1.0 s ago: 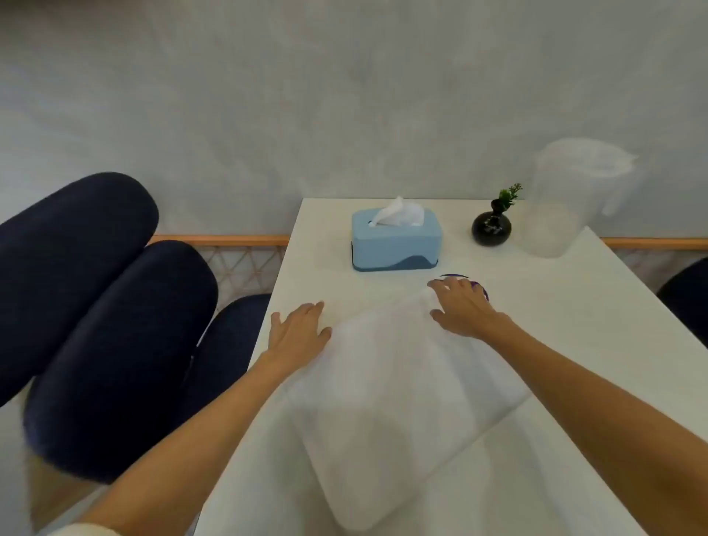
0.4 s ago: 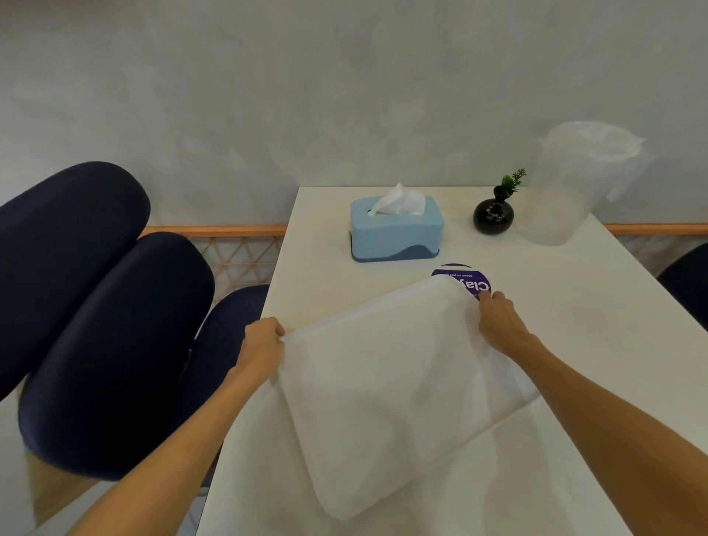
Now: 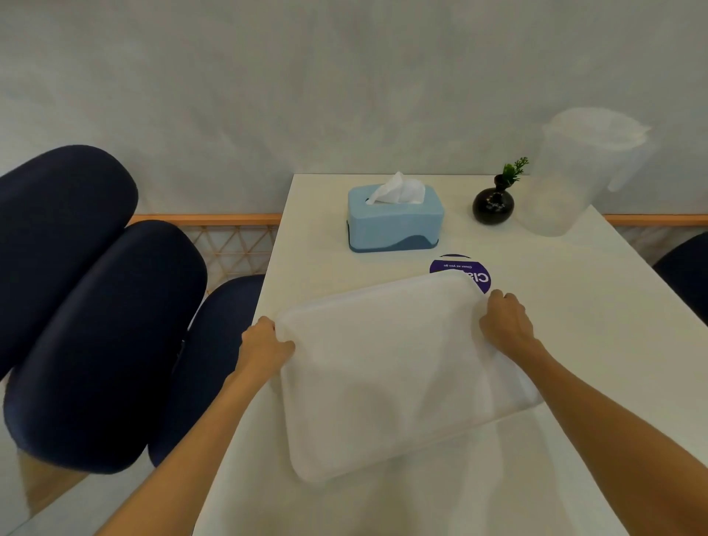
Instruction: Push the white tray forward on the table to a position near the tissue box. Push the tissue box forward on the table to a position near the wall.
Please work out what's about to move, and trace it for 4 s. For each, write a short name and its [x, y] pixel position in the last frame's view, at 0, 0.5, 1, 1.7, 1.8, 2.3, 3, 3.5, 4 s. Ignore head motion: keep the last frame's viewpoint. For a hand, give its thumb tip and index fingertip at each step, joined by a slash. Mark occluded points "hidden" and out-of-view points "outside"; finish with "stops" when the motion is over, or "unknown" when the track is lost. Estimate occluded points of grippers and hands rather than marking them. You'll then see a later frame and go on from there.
white rectangular tray: [396, 365] [381, 342] [372, 319] [366, 326] stops
light blue tissue box: [395, 217] [395, 217] [395, 217] [395, 217] [395, 217] [395, 216] [344, 192] [332, 178] [331, 173]
left hand: [288, 342]/[278, 332] [267, 312]/[273, 310] [263, 288]/[273, 286] [307, 229]/[299, 221] [323, 215]/[313, 210] [365, 210]/[358, 214] [317, 181]/[312, 184] [307, 167]/[299, 170] [305, 159]/[299, 169]
right hand: [496, 318]/[497, 308] [484, 315]/[484, 310] [472, 297]/[475, 288] [454, 237]/[458, 231] [446, 221]/[450, 214] [421, 201]/[435, 197] [362, 184]/[376, 174] [346, 172]/[362, 163] [341, 165]/[364, 160]

